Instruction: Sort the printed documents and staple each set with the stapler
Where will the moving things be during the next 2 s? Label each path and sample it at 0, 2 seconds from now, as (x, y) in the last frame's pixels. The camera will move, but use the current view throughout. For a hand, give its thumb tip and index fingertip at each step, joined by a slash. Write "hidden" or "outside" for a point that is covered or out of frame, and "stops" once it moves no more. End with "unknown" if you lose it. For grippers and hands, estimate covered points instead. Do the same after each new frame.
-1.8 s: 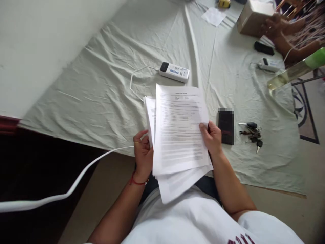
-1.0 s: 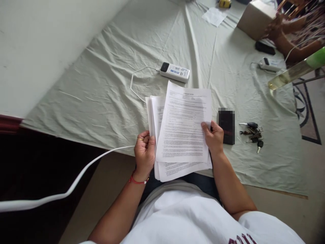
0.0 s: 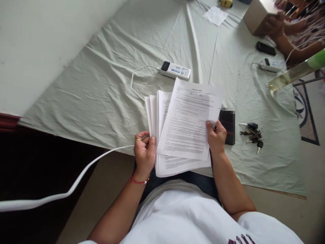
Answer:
stack of printed documents: (185, 129) (189, 136)

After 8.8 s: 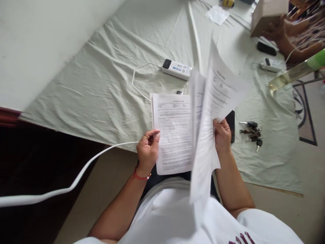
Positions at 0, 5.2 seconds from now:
stack of printed documents: (190, 136) (182, 132)

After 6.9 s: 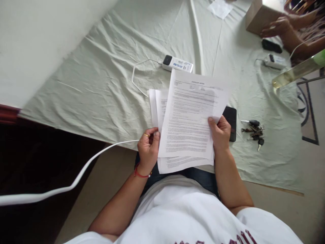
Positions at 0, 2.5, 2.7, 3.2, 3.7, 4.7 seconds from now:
stack of printed documents: (188, 123) (184, 127) (183, 127) (190, 117) (204, 107) (188, 145)
left hand: (158, 133)/(158, 130) (158, 131)/(155, 124) (156, 130)/(155, 123) (169, 140)/(170, 128) (176, 146)/(173, 128) (169, 154)/(174, 151)
right hand: (209, 118)/(210, 116) (203, 121)/(203, 121) (201, 122)/(207, 114) (204, 133)/(204, 122) (215, 136)/(217, 115) (204, 141)/(199, 137)

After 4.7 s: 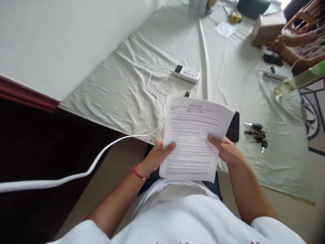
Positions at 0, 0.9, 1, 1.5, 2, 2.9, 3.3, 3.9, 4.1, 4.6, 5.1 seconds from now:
stack of printed documents: (193, 139) (197, 152) (198, 154) (201, 147) (198, 146) (197, 148) (196, 153) (194, 158) (190, 155) (185, 144) (179, 140)
black stapler: (187, 95) (187, 95) (187, 95) (187, 95) (187, 95) (183, 106) (181, 109) (187, 97) stops
left hand: (176, 144)/(181, 144) (178, 142)/(176, 144) (179, 143)/(176, 145) (182, 136)/(178, 141) (180, 136)/(178, 143) (179, 136)/(177, 145) (177, 141)/(176, 148) (166, 151)/(168, 157) (162, 148)/(165, 153) (171, 153)/(173, 150) (168, 151)/(165, 145)
right hand: (208, 136)/(203, 133) (211, 131)/(205, 135) (211, 131)/(205, 135) (213, 128)/(209, 133) (213, 105)/(212, 99) (178, 98)/(174, 98) (177, 91)/(178, 92) (198, 111)/(198, 117) (190, 109)/(191, 117) (176, 98)/(176, 106) (199, 90)/(194, 96)

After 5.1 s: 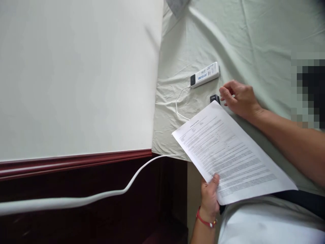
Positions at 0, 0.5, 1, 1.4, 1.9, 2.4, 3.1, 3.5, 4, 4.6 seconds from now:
stack of printed documents: (229, 155) (229, 151) (229, 147) (229, 147) (228, 148) (229, 147) (230, 149) (233, 151) (257, 163) (248, 151)
left hand: (218, 174)/(216, 163) (219, 171)/(221, 163) (208, 173)/(217, 167) (209, 171)/(219, 167) (209, 171)/(217, 165) (212, 173)/(216, 165) (215, 174)/(221, 166) (221, 175)/(224, 167) (220, 173)/(226, 169) (211, 160)/(215, 160)
right hand: (220, 89)/(221, 95) (209, 112)/(219, 114) (212, 111)/(213, 112) (211, 111)/(212, 112) (213, 110)/(215, 111) (213, 110)/(213, 112) (212, 111)/(213, 112) (210, 110)/(215, 112) (252, 109)/(261, 115) (265, 119)/(265, 117)

